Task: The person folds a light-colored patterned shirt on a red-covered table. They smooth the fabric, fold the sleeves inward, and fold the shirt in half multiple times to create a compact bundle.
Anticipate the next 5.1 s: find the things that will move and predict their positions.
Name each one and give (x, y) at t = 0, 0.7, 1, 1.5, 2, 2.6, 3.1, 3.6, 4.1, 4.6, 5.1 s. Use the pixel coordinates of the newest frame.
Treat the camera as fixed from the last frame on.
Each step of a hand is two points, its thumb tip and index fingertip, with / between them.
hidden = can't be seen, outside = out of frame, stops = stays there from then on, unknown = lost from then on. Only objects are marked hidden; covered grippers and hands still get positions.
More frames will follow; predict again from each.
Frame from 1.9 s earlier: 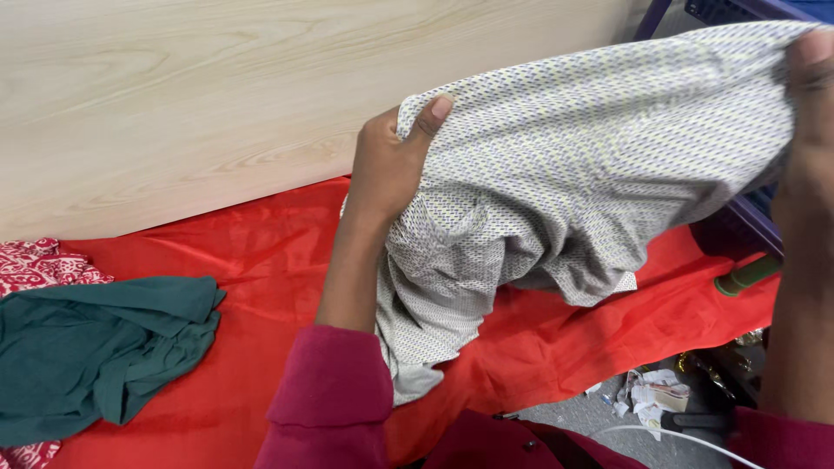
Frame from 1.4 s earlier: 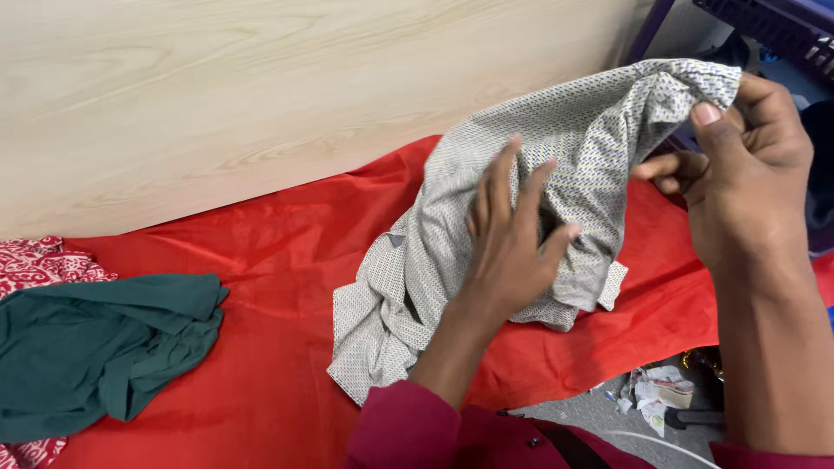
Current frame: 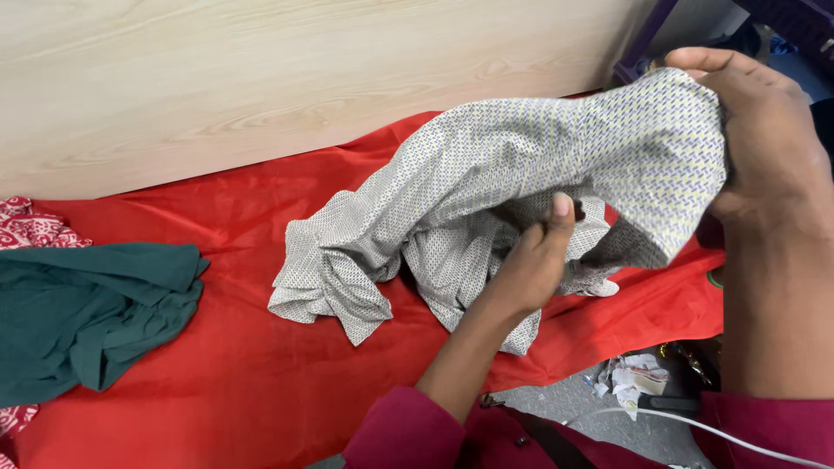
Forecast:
light patterned shirt: (495, 182) (480, 186) (468, 214) (429, 232) (422, 233) (518, 199) (559, 195) (511, 103) (457, 224) (449, 246) (466, 217)
left hand: (570, 190)/(572, 210) (480, 17)/(505, 30) (349, 143)/(367, 128) (263, 234)/(285, 208) (439, 219)/(459, 205) (304, 233)/(312, 207) (439, 236)/(457, 228) (261, 90)/(286, 71) (310, 321)/(278, 332) (383, 296)/(342, 272) (535, 212)/(496, 192)
right hand: (699, 71)/(680, 56) (599, 195)/(598, 173) (781, 203)/(783, 178) (823, 246)/(833, 220) (492, 287)/(501, 199) (804, 86)/(814, 62) (765, 51)/(747, 40) outside (590, 343)/(573, 293) (609, 215)/(633, 214) (532, 295)/(516, 268)

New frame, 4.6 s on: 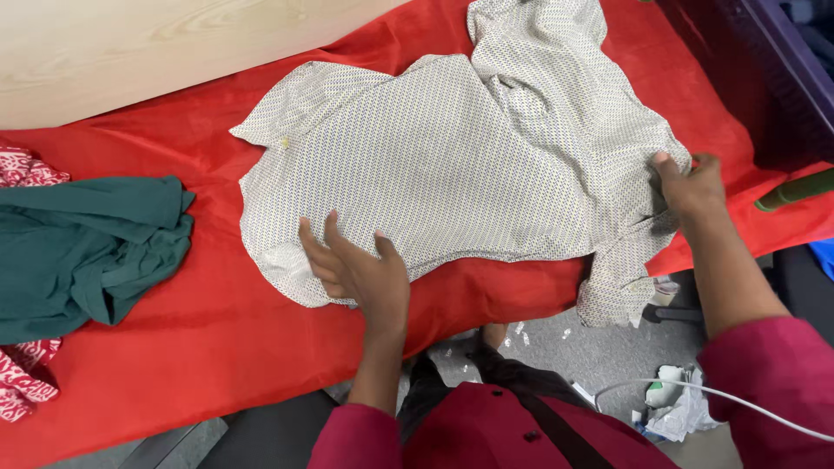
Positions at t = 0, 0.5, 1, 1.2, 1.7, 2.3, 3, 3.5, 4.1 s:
light patterned shirt: (463, 169) (484, 153) (495, 164) (510, 174) (505, 166) (519, 166) (563, 165) (501, 179) (474, 161)
left hand: (379, 239)/(330, 211) (574, 150)/(528, 116) (664, 294)/(673, 275) (652, 252)/(643, 247) (618, 117)/(663, 86) (613, 152)/(620, 157) (779, 136)/(717, 99) (642, 167)/(632, 146) (571, 220)/(551, 170)
right hand: (666, 148)/(698, 149) (552, 261)/(538, 224) (644, 157)/(636, 150) (696, 179)/(682, 171) (702, 185)/(712, 176) (709, 161)/(703, 168) outside (749, 149)/(788, 62) (755, 104)/(749, 69)

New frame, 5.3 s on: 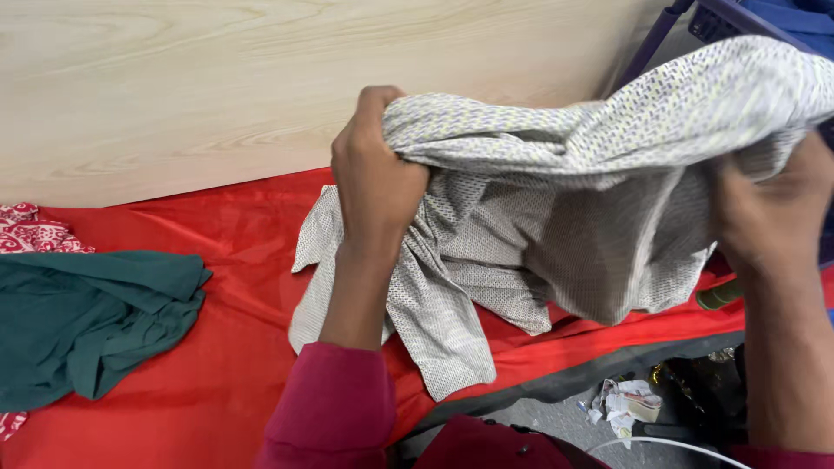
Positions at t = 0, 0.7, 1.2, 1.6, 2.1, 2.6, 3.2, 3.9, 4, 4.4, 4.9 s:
light patterned shirt: (534, 202) (540, 268) (531, 261) (469, 185) (453, 207) (444, 212) (473, 198) (517, 206) (527, 219) (484, 239) (472, 250)
left hand: (414, 133)/(402, 105) (458, 293)/(453, 257) (332, 225)/(332, 210) (297, 152)/(265, 127) (422, 284)/(414, 258) (465, 297)/(463, 261) (539, 224)/(535, 235) (590, 277)/(618, 323) (584, 287)/(614, 309) (540, 302)/(544, 307) (548, 367)/(551, 365)
right hand: (709, 165)/(746, 102) (609, 236)/(602, 198) (607, 239)/(591, 219) (671, 144)/(710, 93) (552, 280)/(565, 267) (561, 266)/(569, 257) (615, 240)/(609, 240) (754, 279)/(742, 242) (810, 289)/(790, 269) outside (738, 466)/(728, 446)

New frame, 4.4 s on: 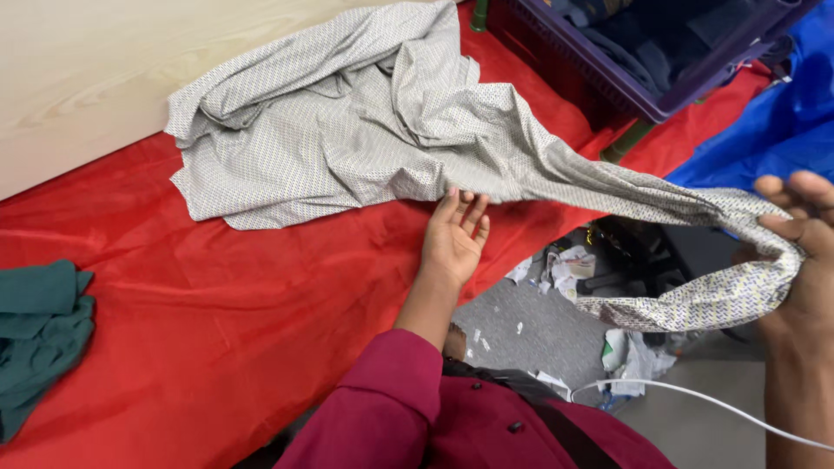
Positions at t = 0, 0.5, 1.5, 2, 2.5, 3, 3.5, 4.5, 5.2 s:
light patterned shirt: (378, 137) (378, 156) (406, 106) (447, 116) (438, 74) (424, 66) (389, 92) (387, 127) (398, 140)
left hand: (451, 189)/(457, 193) (475, 249)/(478, 247) (501, 154)/(492, 161) (487, 179)/(459, 192) (523, 42)/(534, 30) (511, 129)/(514, 109) (405, 117)/(382, 116) (452, 152)/(453, 145) (472, 221)/(467, 215)
right hand: (769, 219)/(795, 186) (637, 282)/(630, 268) (534, 107)/(534, 95) (591, 142)/(590, 143) (534, 99)/(534, 85) (511, 147)/(502, 140) (496, 170)/(490, 149) (568, 168)/(571, 164) (521, 206)/(518, 213)

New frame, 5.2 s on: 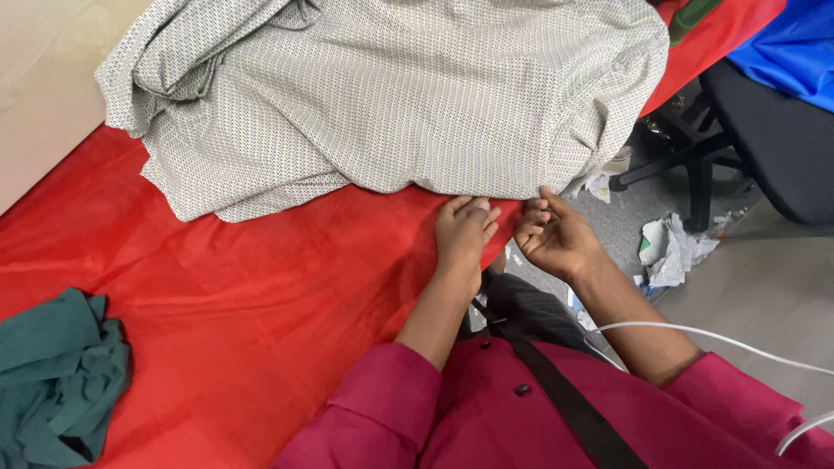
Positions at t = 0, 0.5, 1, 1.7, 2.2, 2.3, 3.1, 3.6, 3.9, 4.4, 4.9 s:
light patterned shirt: (378, 104) (404, 98) (386, 92) (388, 119) (350, 125) (354, 131) (343, 116) (351, 112) (354, 113) (358, 109) (270, 77)
left hand: (483, 205)/(476, 193) (468, 185)/(463, 180) (503, 197)/(499, 187) (277, 146)/(267, 131) (300, 216)/(294, 202) (324, 234)/(317, 228) (300, 255)/(315, 233) (316, 254)/(319, 245) (336, 260)/(335, 267) (247, 266)/(257, 241) (132, 207)/(140, 195)
right hand: (546, 181)/(543, 192) (585, 185)/(583, 196) (537, 234)/(552, 208) (568, 217)/(565, 199) (539, 229)/(527, 210) (542, 220)/(530, 202) (535, 228)/(523, 207) (535, 228)/(523, 208) (533, 232)/(520, 210) (546, 215)/(537, 189) (558, 141)/(528, 119)

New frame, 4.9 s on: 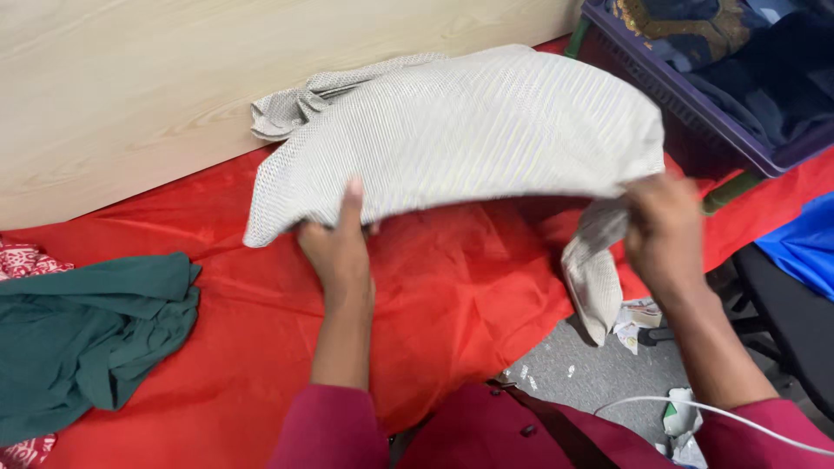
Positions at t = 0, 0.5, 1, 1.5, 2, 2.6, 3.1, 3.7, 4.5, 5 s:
light patterned shirt: (469, 137) (484, 163) (469, 197) (488, 147) (459, 184) (447, 203) (432, 183) (424, 172) (446, 158) (458, 154)
left hand: (356, 189)/(353, 188) (389, 206)/(387, 206) (382, 311)/(385, 311) (347, 175)/(350, 173) (322, 292)/(321, 291) (307, 309)/(295, 303) (286, 232)/(287, 239) (308, 211)/(276, 204) (321, 231)/(324, 195) (341, 213)/(331, 180)
right hand: (637, 217)/(618, 197) (635, 213)/(613, 196) (598, 299)/(593, 292) (638, 172)/(631, 153) (600, 273)/(590, 245) (572, 268)/(574, 254) (590, 261)/(577, 236) (609, 256)/(600, 236) (650, 230)/(636, 211) (661, 215)/(645, 196)

